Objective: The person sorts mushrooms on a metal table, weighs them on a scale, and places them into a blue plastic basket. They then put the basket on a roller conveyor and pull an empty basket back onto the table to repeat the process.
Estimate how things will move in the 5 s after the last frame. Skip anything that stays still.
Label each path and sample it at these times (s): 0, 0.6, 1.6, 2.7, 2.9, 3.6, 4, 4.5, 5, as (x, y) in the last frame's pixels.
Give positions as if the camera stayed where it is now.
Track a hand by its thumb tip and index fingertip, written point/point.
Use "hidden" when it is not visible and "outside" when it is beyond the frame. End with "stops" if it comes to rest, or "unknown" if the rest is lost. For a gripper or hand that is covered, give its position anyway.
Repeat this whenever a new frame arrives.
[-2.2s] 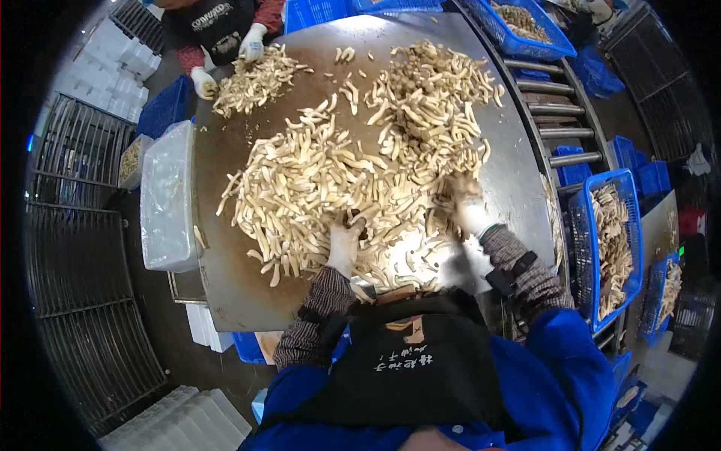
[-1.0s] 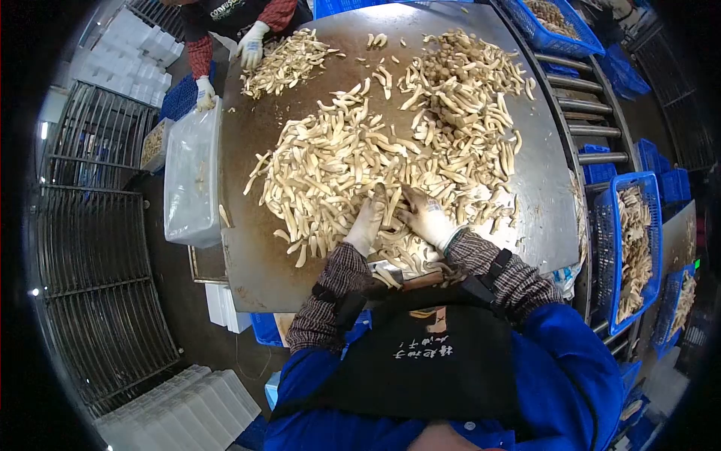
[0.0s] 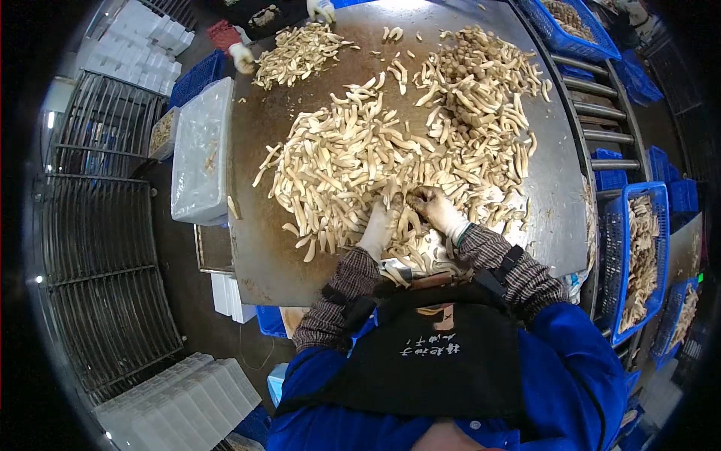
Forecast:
left hand: (396, 202)/(395, 192) (402, 208)/(402, 201) (385, 209)/(381, 194) (378, 200)/(374, 191) (398, 217)/(397, 217) (307, 323)/(294, 334) (412, 268)/(412, 243) (416, 166)/(411, 152) (429, 180)/(435, 185)
right hand: (410, 204)/(408, 195) (409, 195)/(407, 191) (423, 195)/(426, 183) (466, 173)/(466, 161) (430, 214)/(426, 195) (383, 192)/(381, 178) (513, 175)/(532, 164) (510, 165)/(517, 160) (443, 184)/(447, 170)

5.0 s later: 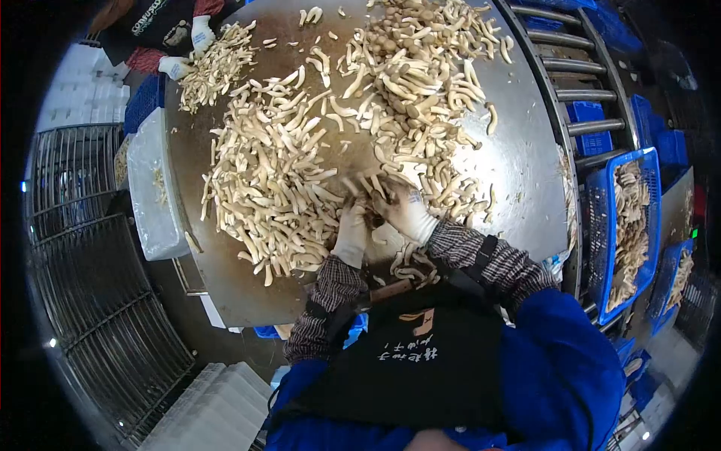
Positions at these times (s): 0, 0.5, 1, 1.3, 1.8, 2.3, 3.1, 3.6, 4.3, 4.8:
cluster of mushrooms with dark caps: hidden hidden (393, 68) (393, 68) (393, 68) (393, 68) (393, 68) (393, 68) (340, 99) (383, 135)
left hand: (362, 195)/(374, 193) (378, 204)/(374, 190) (317, 186)/(311, 177) (280, 141)/(283, 137) (406, 117)/(389, 107) (299, 170)/(298, 159) (356, 246)/(359, 227) (347, 214)/(363, 201) (293, 336)/(292, 329) (292, 278)/(285, 261)
right hand: (378, 198)/(382, 178) (434, 185)/(436, 166) (336, 195)/(337, 164) (384, 169)/(401, 139) (407, 122)/(418, 106) (394, 159)/(397, 146) (392, 173)/(399, 162) (365, 241)/(358, 216) (353, 112)/(364, 92) (412, 156)/(410, 124)

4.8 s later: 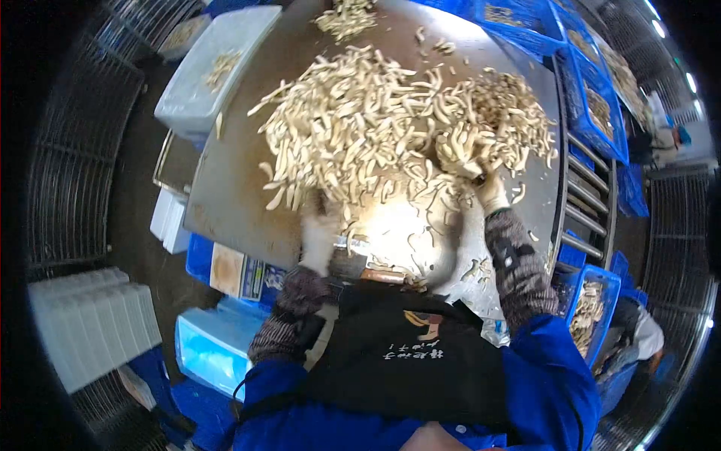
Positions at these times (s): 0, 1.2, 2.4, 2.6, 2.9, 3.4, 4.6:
cluster of mushrooms with dark caps: (464, 150) (424, 237) stops
left hand: (330, 201)/(323, 189) (441, 185)/(428, 165) (394, 176)/(386, 184) (378, 162)/(378, 163) (368, 166)/(365, 158) (390, 165)/(399, 165) (365, 203)/(365, 198)
right hand: (468, 179)/(479, 157) (440, 163)/(443, 151) (419, 170)/(413, 170) (433, 162)/(426, 163) (462, 152)/(440, 158) (418, 171)/(425, 170) (429, 163)/(439, 159)

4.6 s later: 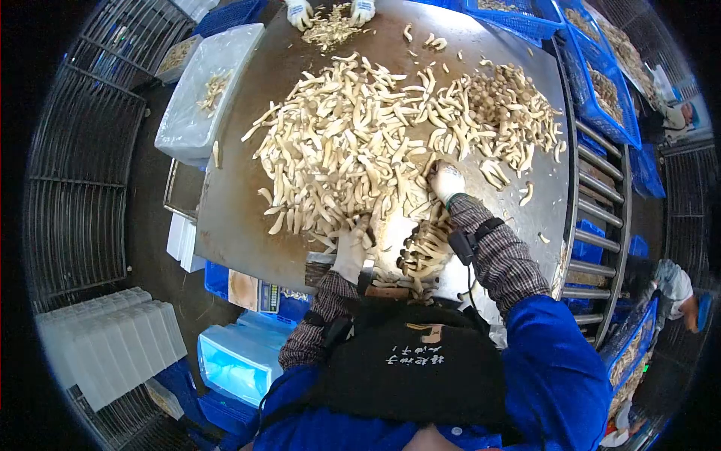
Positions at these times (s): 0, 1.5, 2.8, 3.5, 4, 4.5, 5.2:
blue plastic basket: (629, 347) (629, 347) (629, 347) (629, 347) (629, 347) (629, 347) (596, 336)
cluster of mushrooms with dark caps: (426, 250) (434, 221) (430, 200) (445, 207) hidden hidden hidden
left hand: (363, 223)/(363, 217) (283, 271)/(268, 263) (440, 207)/(445, 200) (446, 242)/(456, 228) (443, 215)/(446, 199) (479, 231)/(485, 210) (456, 232)/(454, 202)
right hand: (427, 174)/(439, 167) (438, 218)/(443, 204) (445, 220)/(460, 193) (480, 231)/(475, 213) (463, 241)/(464, 230) (513, 240)/(510, 229) (577, 333)/(575, 326)

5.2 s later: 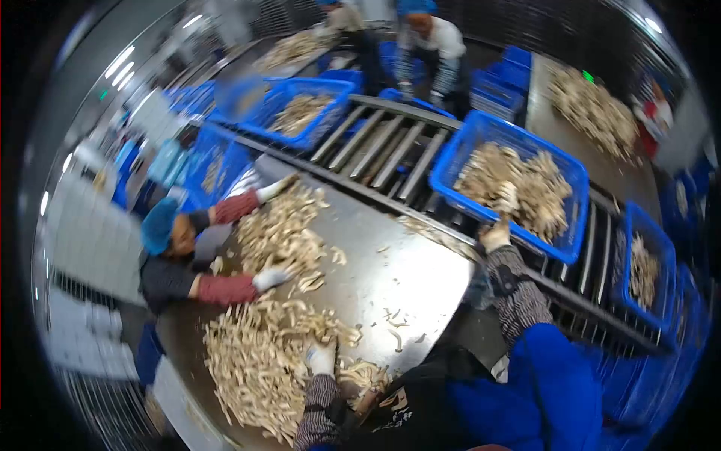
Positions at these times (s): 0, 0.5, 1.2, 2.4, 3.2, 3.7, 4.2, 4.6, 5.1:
blue plastic basket: (513, 186) (424, 237) (424, 237) (237, 281) (394, 202) (581, 390) (581, 367) (563, 308) (567, 266)
left hand: (332, 340)/(309, 332) (331, 338)/(314, 332) (312, 379)/(289, 373) (321, 387)/(299, 378) (260, 396)/(249, 383) (336, 322)/(325, 303) (370, 317)/(368, 303) (431, 307)/(430, 306) (385, 342)/(385, 334)
right hand: (502, 213)/(493, 216) (358, 280)/(355, 289) (486, 204)/(491, 195) (211, 348)/(216, 331) (447, 300)/(454, 268) (614, 450)/(628, 434) (594, 384)/(592, 386) (557, 335)/(556, 337) (538, 320)/(539, 317)

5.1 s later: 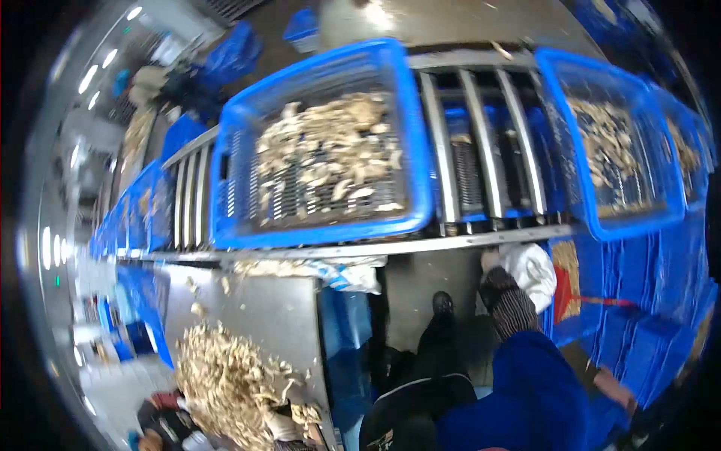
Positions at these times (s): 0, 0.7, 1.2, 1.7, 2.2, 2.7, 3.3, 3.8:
left hand: (266, 401)/(266, 391) outside/(245, 446) outside/(256, 448) outside outside outside outside outside
right hand: (477, 253)/(479, 247) (246, 450)/(239, 447) (249, 447)/(248, 444) (251, 447)/(253, 442) outside (264, 450)/(264, 449) (265, 448)/(264, 450) outside

